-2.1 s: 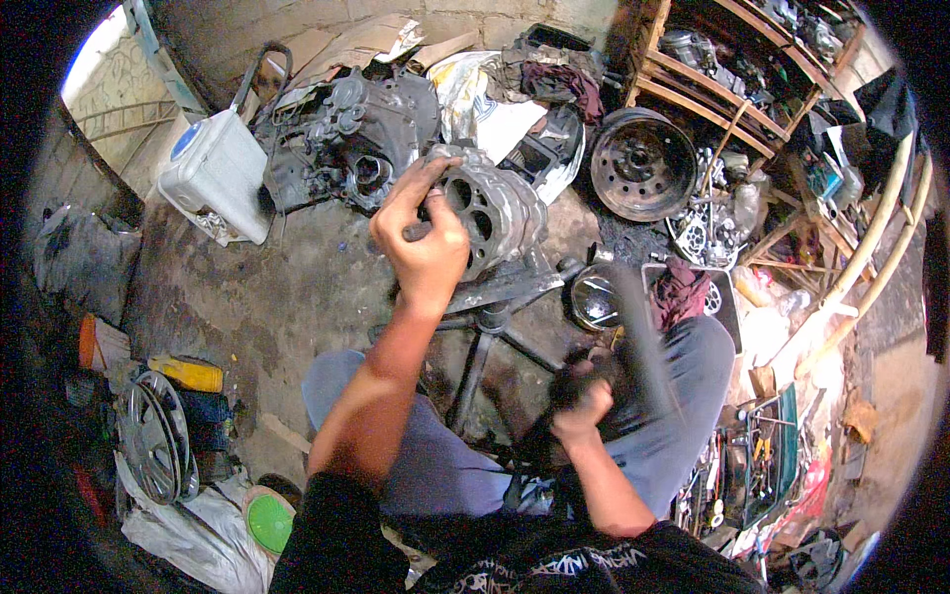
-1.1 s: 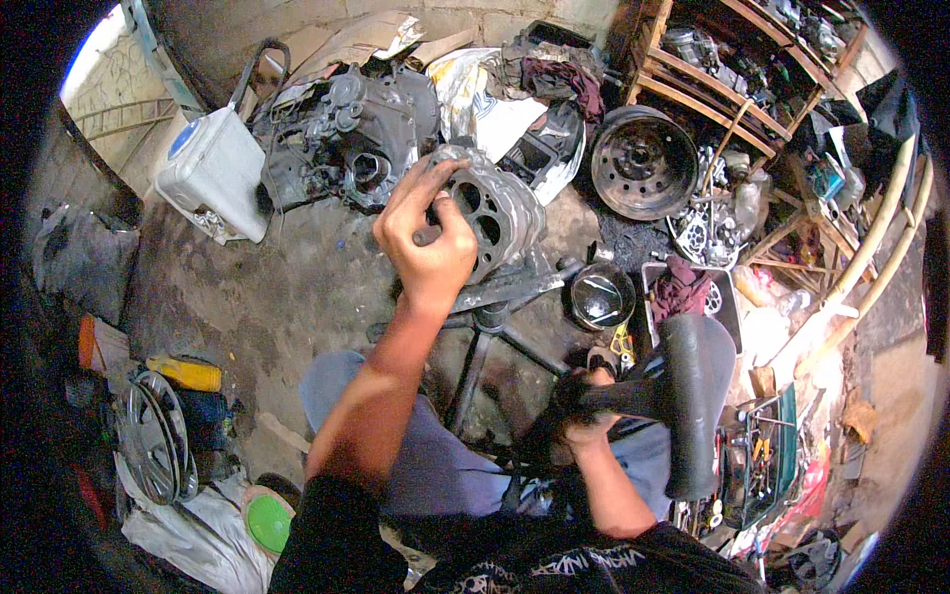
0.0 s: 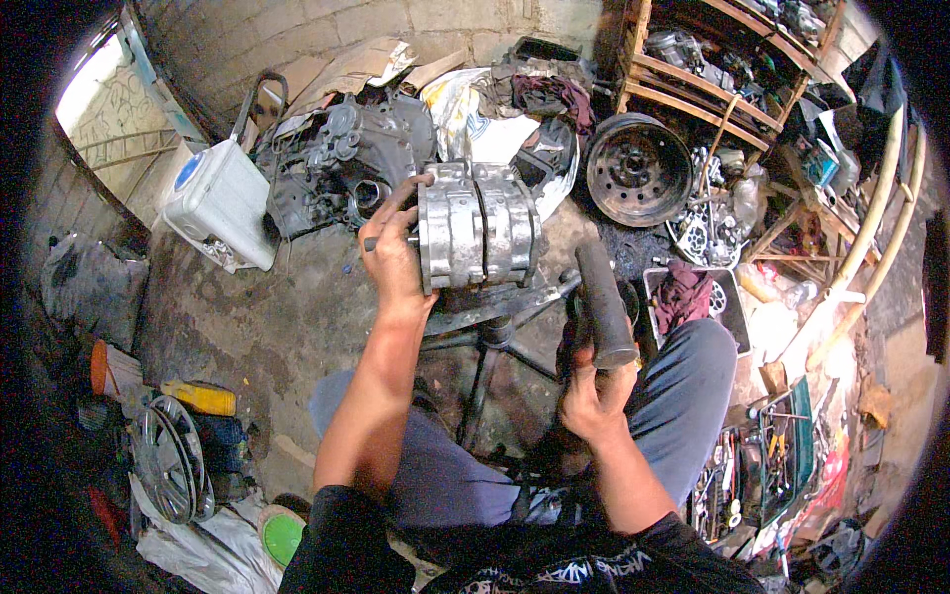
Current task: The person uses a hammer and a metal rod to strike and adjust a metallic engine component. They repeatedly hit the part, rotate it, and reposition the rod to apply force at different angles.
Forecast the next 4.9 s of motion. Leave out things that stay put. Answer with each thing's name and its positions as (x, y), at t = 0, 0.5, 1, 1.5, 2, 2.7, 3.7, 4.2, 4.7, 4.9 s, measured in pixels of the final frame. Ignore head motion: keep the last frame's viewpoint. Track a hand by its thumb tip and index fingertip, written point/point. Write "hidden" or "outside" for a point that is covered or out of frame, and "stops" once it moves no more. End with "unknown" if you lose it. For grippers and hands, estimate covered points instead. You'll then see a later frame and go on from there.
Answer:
cylindrical metal engine component with shaft: (475, 226) (470, 220) (461, 236) (455, 239) (442, 228) (471, 237) (505, 251) (464, 249) stops
metal-handled hammer: (597, 327) (631, 274) (566, 306) (557, 290) (563, 294) (589, 286) (584, 296) (586, 306) (598, 315) (590, 304)
left hand: (410, 212)/(427, 180) (403, 209)/(416, 177) (420, 214)/(436, 188) (421, 219)/(435, 191) (393, 207)/(403, 179) (412, 210)/(435, 196) (459, 193)/(478, 193) (432, 198)/(434, 200) (443, 196)/(442, 202) (445, 194)/(441, 200)
right hand: (577, 342)/(598, 298) (624, 279)/(624, 233) (561, 310)/(565, 268) (556, 291)/(557, 266) (555, 294)/(560, 267) (553, 279)/(566, 266) (553, 273)/(565, 276) (565, 275)/(574, 284) (595, 280)/(591, 280) (569, 313)/(597, 268)

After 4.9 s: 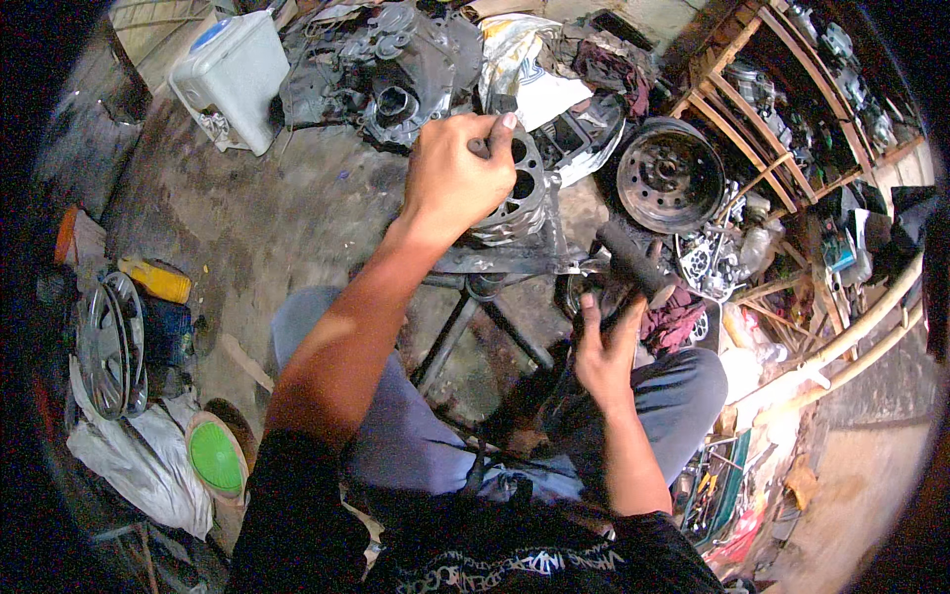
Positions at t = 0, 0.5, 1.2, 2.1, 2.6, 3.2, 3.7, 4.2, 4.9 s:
cylindrical metal engine component with shaft: (514, 187) (499, 175) (464, 177) (469, 164) stops
metal-handled hammer: (616, 293) (567, 273) (582, 281) (564, 290) (544, 275) (559, 273) (579, 271) (627, 289) (625, 291)
left hand: (515, 121)/(502, 127) (498, 113)/(484, 120) (455, 102)/(446, 116) (450, 86)/(437, 99) (436, 85)/(429, 91) (437, 81)/(429, 86) (420, 76)/(422, 92) (427, 94)/(442, 103) (418, 88)/(437, 98)
right hand: (592, 295)/(634, 259) (561, 287)/(580, 250) (559, 296)/(580, 254) (546, 297)/(565, 253) (548, 292)/(565, 254) (549, 284)/(573, 237) (565, 274)/(589, 238) (666, 252)/(654, 256) (624, 273)/(618, 268)

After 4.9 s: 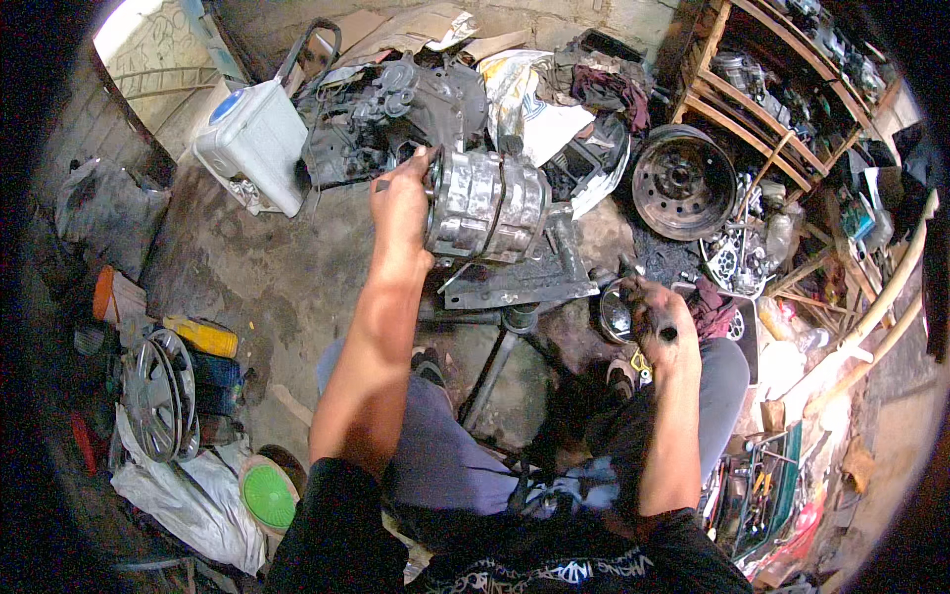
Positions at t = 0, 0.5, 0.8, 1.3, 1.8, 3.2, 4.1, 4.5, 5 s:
cylindrical metal engine component with shaft: (487, 206) (484, 184) (485, 197) (498, 201) (502, 197) (508, 203) (489, 198) (486, 194) (489, 205)
metal-handled hammer: (647, 304) (628, 294) (609, 296) (572, 302) (572, 297) (651, 389) (682, 311) (644, 283) (664, 293)
left hand: (425, 148)/(443, 154) (423, 132)/(430, 138) (436, 144)/(440, 147) (465, 151)/(468, 151) (464, 150)/(466, 148) (462, 157)/(454, 163) (448, 152)/(439, 155) (431, 153)/(424, 150) (440, 165)/(438, 158)
right hand: (644, 287)/(637, 283) (610, 359)/(591, 356) (582, 372)/(573, 374) (565, 370)/(573, 370) (567, 366)/(574, 370) (586, 372)/(586, 361) (597, 362)/(598, 363) (597, 355)/(592, 359) (607, 352)/(601, 359)

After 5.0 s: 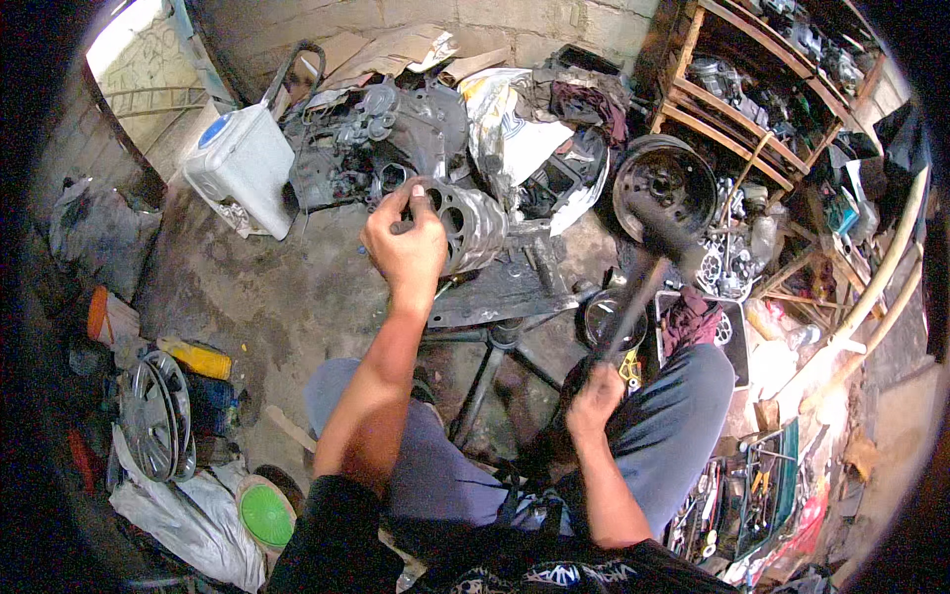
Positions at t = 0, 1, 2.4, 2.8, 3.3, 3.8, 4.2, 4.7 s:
cylindrical metal engine component with shaft: (460, 227) (441, 217) (467, 220) (453, 223) (456, 231) (463, 221) (458, 213) (446, 213)
metal-handled hammer: (638, 301) (645, 294) (590, 331) (651, 325) (622, 291) (598, 293) (560, 293) (670, 281)
left hand: (412, 191)/(410, 184) (379, 185)/(386, 177) (415, 182)/(416, 174) (404, 188)/(405, 180) (411, 194)/(409, 184) (410, 187)/(409, 178) (416, 182)/(416, 169) (384, 186)/(389, 175)
right hand: (585, 362)/(580, 369) (612, 354)/(601, 369) (561, 356)/(581, 315) (590, 353)/(635, 315) (599, 334)/(635, 288) (595, 317)/(618, 278) (564, 320)/(582, 281) (668, 299)/(692, 262)

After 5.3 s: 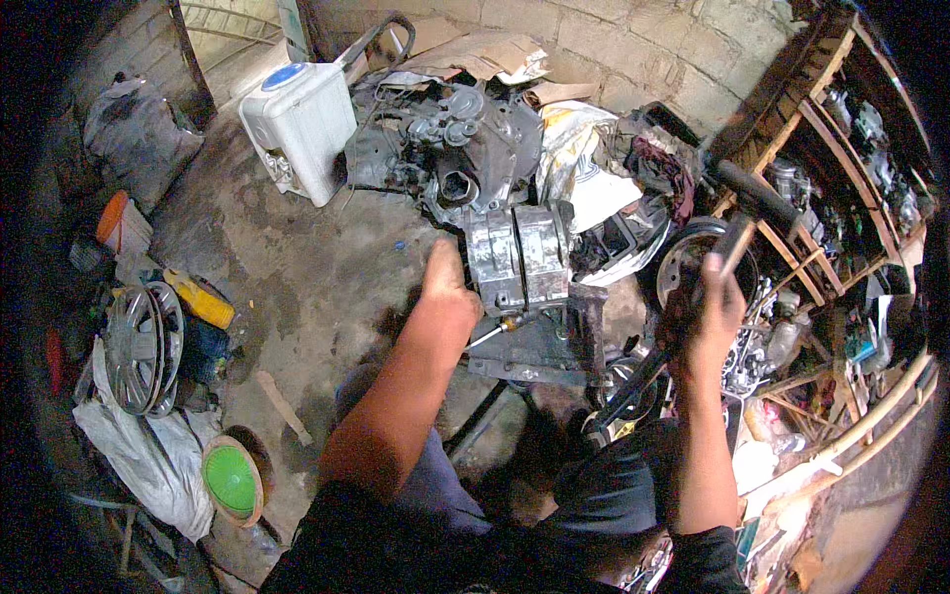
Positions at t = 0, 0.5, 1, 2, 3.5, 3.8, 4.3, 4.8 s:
cylindrical metal engine component with shaft: (517, 258) (528, 255) (543, 260) (542, 261) (534, 243) (538, 241) (525, 239) (518, 243)
metal-handled hammer: (720, 260) (605, 245) (614, 259) (621, 254) (672, 256) (673, 254) (640, 286) (625, 300)
left hand: (462, 227)/(494, 218) (473, 237)/(503, 228) (493, 229)/(535, 229) (507, 230)/(540, 227) (493, 231)/(525, 214) (470, 218)/(486, 205) (465, 213)/(482, 181) (473, 212)/(491, 187)
right hand: (711, 258)/(692, 276) (568, 277)/(588, 261) (575, 286)/(598, 264) (601, 261)/(599, 272) (667, 249)/(650, 264) (669, 259)/(659, 273) (637, 300)/(636, 292) (624, 317)/(634, 302)

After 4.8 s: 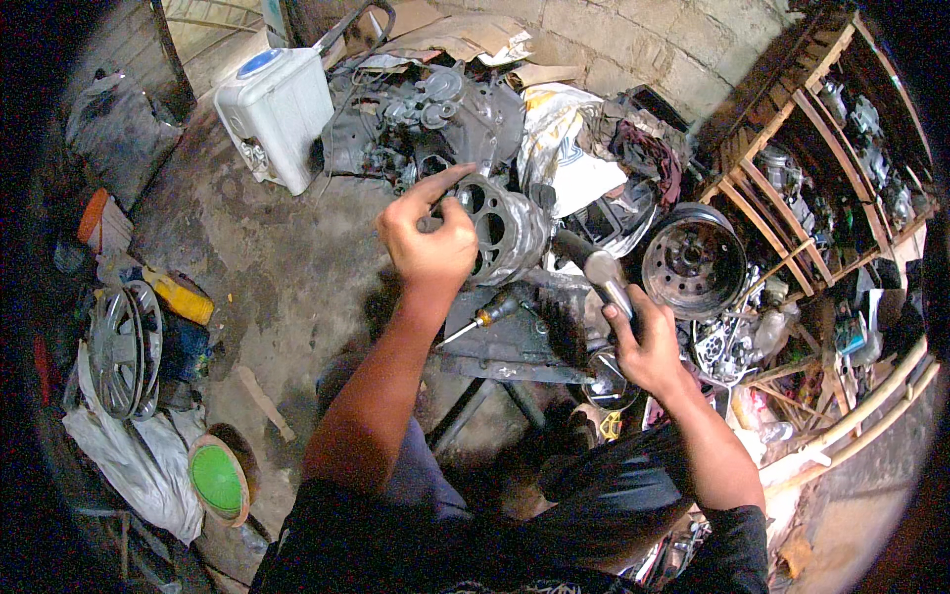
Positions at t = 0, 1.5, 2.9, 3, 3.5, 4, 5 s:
cylindrical metal engine component with shaft: (497, 232) (453, 248) (449, 240) (453, 240) (466, 247) (466, 244) (484, 242)
metal-handled hammer: (613, 293) (618, 319) (622, 286) (623, 277) (602, 303) (603, 314) (637, 284)
left hand: (448, 199)/(468, 172) (418, 194)/(445, 177) (386, 195)/(414, 166) (393, 200)/(418, 167) (399, 208)/(428, 168) (404, 205)/(429, 169) (414, 207)/(436, 167)
right hand: (612, 311)/(622, 295) (611, 346)/(616, 314) (622, 302)/(630, 280) (624, 297)/(630, 277) (609, 328)/(616, 292) (597, 333)/(604, 297) (620, 320)/(621, 284)

